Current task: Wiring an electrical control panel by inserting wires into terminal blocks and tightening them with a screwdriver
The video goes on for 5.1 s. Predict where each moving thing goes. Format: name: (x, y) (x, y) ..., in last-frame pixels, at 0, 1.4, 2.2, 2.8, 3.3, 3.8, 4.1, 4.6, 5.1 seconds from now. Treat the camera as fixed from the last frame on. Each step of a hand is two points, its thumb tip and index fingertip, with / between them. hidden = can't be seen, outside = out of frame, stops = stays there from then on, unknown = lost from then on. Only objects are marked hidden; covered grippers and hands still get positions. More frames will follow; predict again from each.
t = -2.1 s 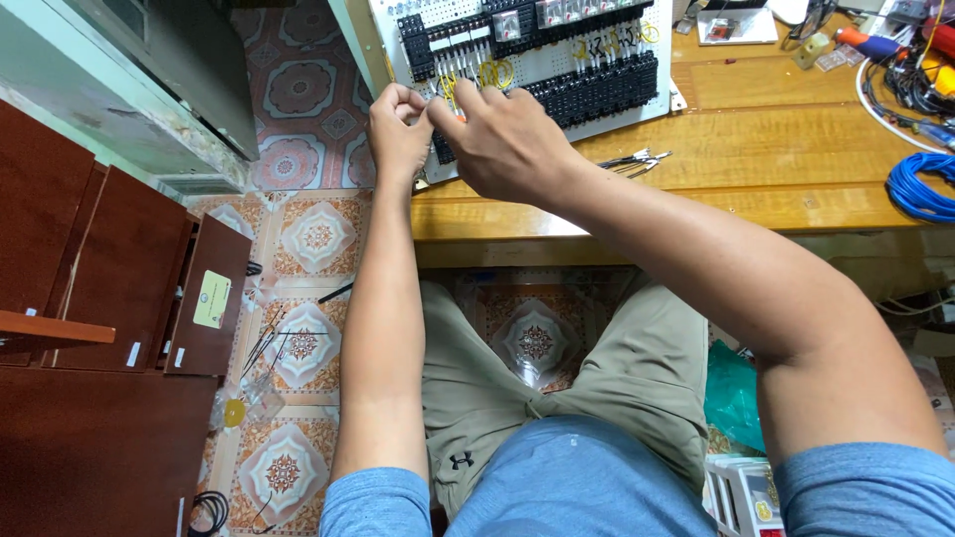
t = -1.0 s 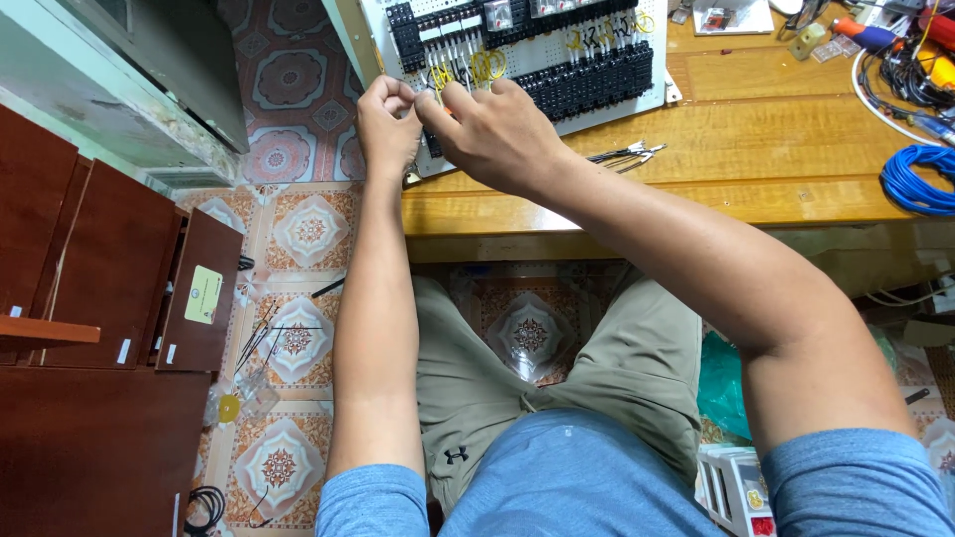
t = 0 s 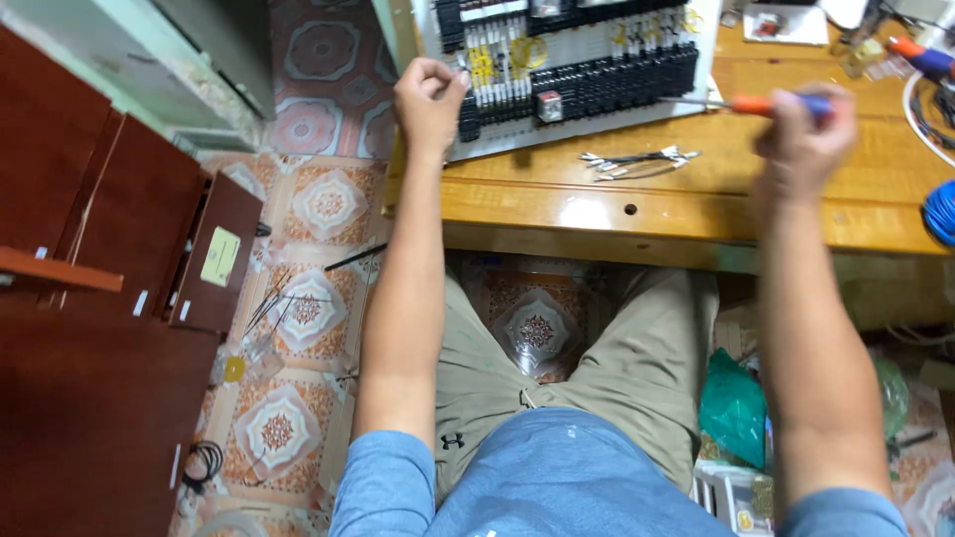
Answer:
orange and blue screwdriver: (754, 106) (848, 113) (694, 232) (639, 241) (668, 240) (671, 235) (664, 228) (670, 228) (646, 239)
short black wire with white ends: hidden hidden (633, 225) (590, 238) (623, 266) (625, 260) (623, 253) (621, 242) (596, 232)
left hand: (464, 74)/(449, 77) (655, 175)/(646, 169) (618, 224)/(618, 224) (596, 252)/(595, 236) (620, 271)/(623, 265) (623, 267)/(627, 267) (618, 261)/(622, 257) (611, 248)/(619, 244) (593, 236)/(595, 237)
right hand: (774, 93)/(801, 97) (825, 131)/(854, 120) (649, 229)/(656, 215) (616, 244)/(618, 226) (632, 241)/(634, 258) (629, 230)/(635, 251) (630, 223)/(632, 247) (626, 223)/(625, 236) (602, 240)/(607, 228)

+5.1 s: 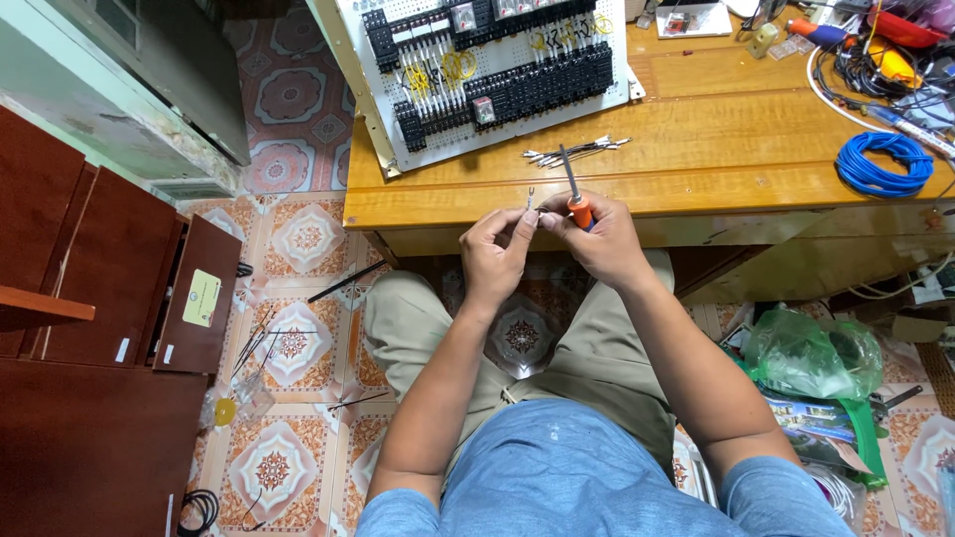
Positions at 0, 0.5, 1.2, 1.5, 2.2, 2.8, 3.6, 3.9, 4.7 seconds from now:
orange and blue screwdriver: (579, 209) (572, 207) (712, 116) (726, 119) (726, 122) (725, 121) (713, 124) (649, 106) (385, 56)
short black wire with white ends: (534, 209) (524, 206) (386, 103) (391, 88) (392, 83) stops
left hand: (531, 212)/(534, 214) (525, 212)/(520, 210) (389, 111)/(391, 115) (389, 90)/(389, 92) (392, 84)/(398, 91) (394, 87)/(399, 94) (388, 88)/(391, 92) (388, 86)/(394, 88) (391, 84)/(397, 83)
right hand: (540, 215)/(543, 204) (533, 212)/(534, 204) (679, 112)/(681, 113) (692, 114)/(690, 119) (692, 117)/(695, 123) (691, 116)/(699, 122) (681, 121)/(685, 124) (624, 124)/(642, 102) (392, 60)/(392, 50)

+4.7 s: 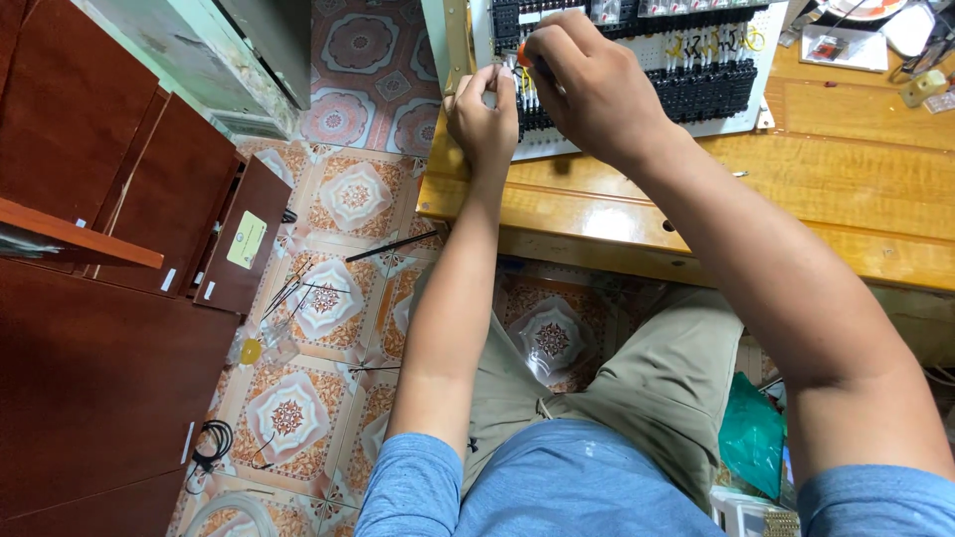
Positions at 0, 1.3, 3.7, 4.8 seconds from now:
right hand: (530, 59)/(533, 49) (498, 72)/(502, 54) (513, 75)/(509, 62) (507, 52)/(507, 47)

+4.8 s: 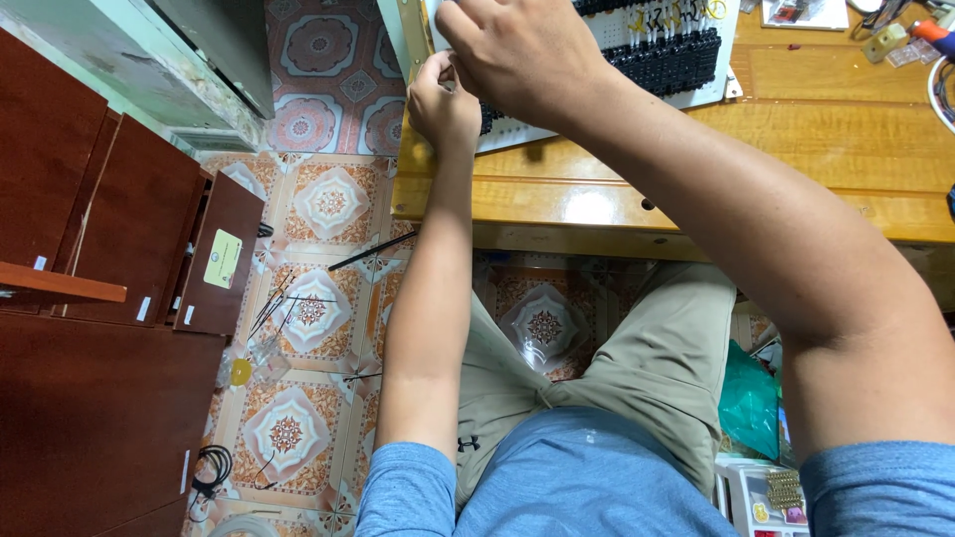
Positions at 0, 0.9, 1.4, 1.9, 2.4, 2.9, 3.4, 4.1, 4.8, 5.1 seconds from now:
orange and blue screwdriver: hidden (552, 103) (567, 126) (569, 137) (550, 115) (510, 102) (484, 108) (479, 103) (493, 98) (486, 99)
left hand: (455, 59)/(468, 68) (470, 73)/(456, 54) (461, 73)/(453, 58) (467, 63)/(445, 59) (470, 69)/(450, 56) (471, 63)/(454, 59) (465, 67)/(452, 67) (464, 81)/(453, 66) (467, 64)/(453, 64) (466, 69)/(454, 65)
right hand: (469, 41)/(468, 36) (576, 96)/(585, 93) (592, 120)/(600, 118) (595, 130)/(602, 127) (572, 117)/(581, 109) (514, 110)/(528, 100) (464, 131)/(484, 114) (495, 123)/(470, 108) (465, 132)/(485, 99) (498, 122)/(478, 107)

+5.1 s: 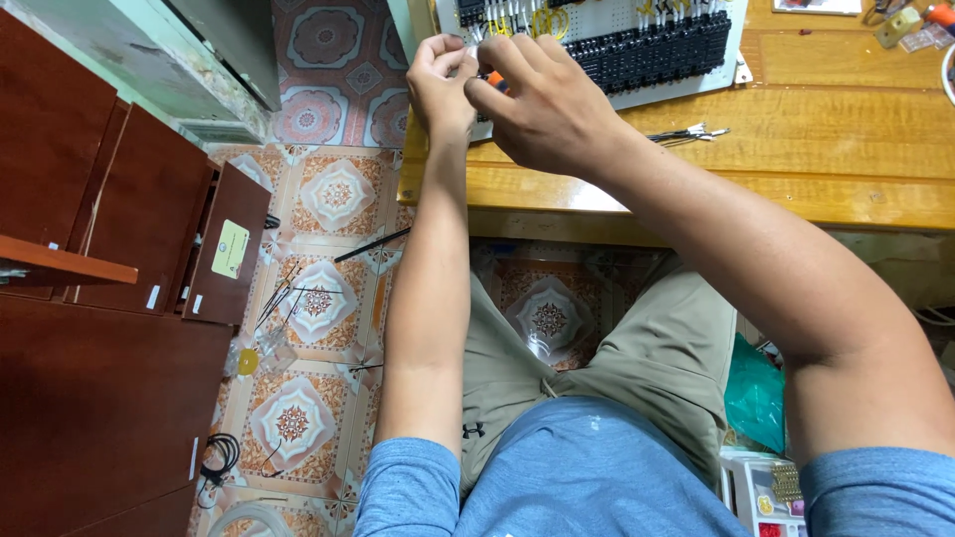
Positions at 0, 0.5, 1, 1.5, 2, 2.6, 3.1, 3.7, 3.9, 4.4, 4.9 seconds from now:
orange and blue screwdriver: (494, 78) (512, 73) (513, 75) (505, 87) (498, 73) (502, 75) (499, 75) (529, 78) (539, 79) (565, 81) (817, 124)
right hand: (505, 102)/(486, 85) (517, 96)/(513, 84) (514, 100)/(509, 85) (518, 112)/(501, 95) (516, 105)/(495, 81) (489, 87)/(489, 72) (477, 85)/(466, 34) (487, 86)/(476, 43) (501, 83)/(475, 52) (582, 79)/(599, 64) (852, 124)/(857, 137)

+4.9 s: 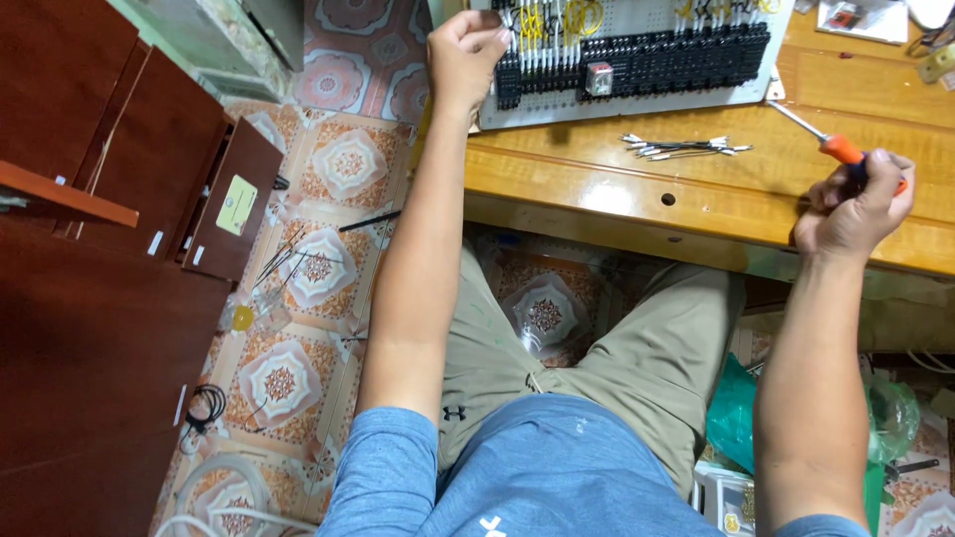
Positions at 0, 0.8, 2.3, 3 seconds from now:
orange and blue screwdriver: (840, 149) (798, 157) (521, 63) (540, 53)
left hand: (511, 37)/(502, 19) (511, 24)/(506, 17) (506, 31)/(504, 38) (503, 40)/(501, 34)
right hand: (877, 153)/(879, 168) (833, 157)/(846, 167) (523, 82)/(535, 62) (551, 59)/(554, 52)

